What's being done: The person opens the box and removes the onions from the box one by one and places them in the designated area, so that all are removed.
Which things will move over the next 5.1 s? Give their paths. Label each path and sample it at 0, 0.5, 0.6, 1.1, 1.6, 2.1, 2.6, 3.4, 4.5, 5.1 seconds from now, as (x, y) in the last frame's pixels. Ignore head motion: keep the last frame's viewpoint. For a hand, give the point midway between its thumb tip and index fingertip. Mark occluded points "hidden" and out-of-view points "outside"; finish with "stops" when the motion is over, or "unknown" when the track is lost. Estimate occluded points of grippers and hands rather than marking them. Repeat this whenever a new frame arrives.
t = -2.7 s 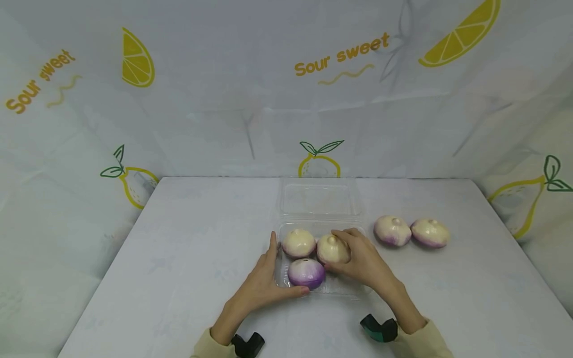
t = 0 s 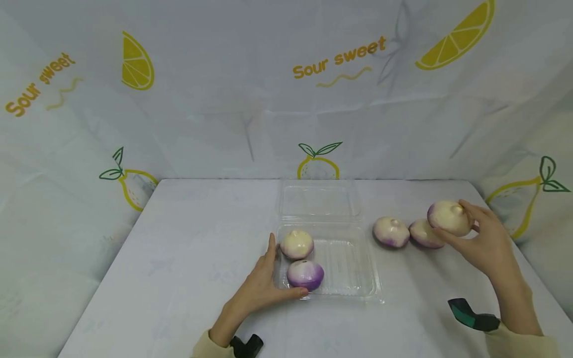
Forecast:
white and purple onion: (449, 219) (469, 222) (470, 225) (467, 232) stops
right hand: (457, 217) (476, 220) (477, 221) (479, 227) (475, 230) (472, 231) (473, 230) (442, 213) (346, 232) (316, 238)

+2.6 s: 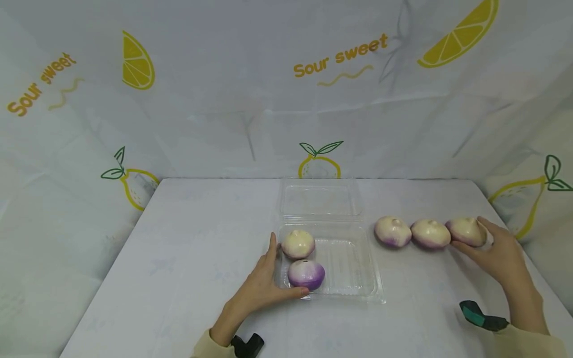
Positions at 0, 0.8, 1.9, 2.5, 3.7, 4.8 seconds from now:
right hand: (476, 230) (444, 212) (347, 232) (317, 238) (303, 243) (308, 241)

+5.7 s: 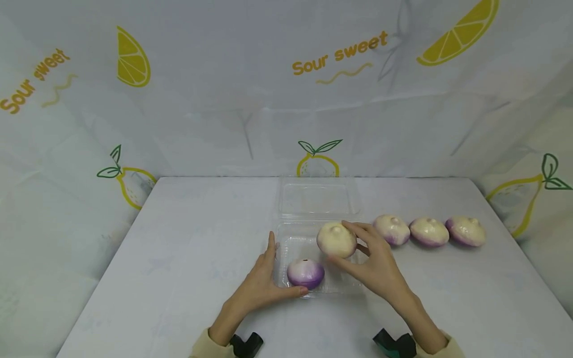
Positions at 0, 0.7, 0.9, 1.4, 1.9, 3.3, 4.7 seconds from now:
white and purple onion: (337, 242) (378, 243) (393, 246) (419, 252) (423, 258) (423, 260) (425, 263)
right hand: (343, 243) (385, 246) (402, 248) (427, 255) (431, 260) (429, 259) (333, 263)

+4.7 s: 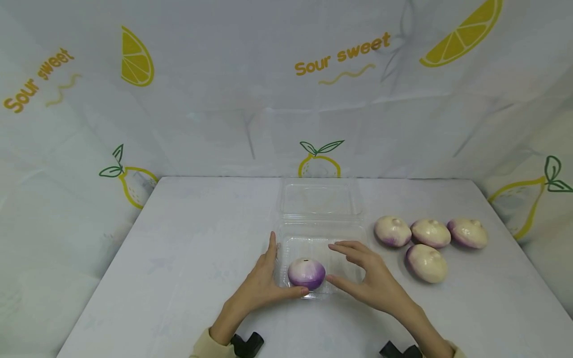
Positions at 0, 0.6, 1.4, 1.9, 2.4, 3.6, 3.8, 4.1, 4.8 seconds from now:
purple onion with dark spot: (306, 273) (306, 273) (307, 271) (314, 266) (322, 261) (414, 249) (435, 249) (456, 251) (470, 260)
right hand: (334, 264) (313, 267) (313, 270) (319, 266) (328, 263) (425, 252) (447, 251) (467, 252) (481, 261)

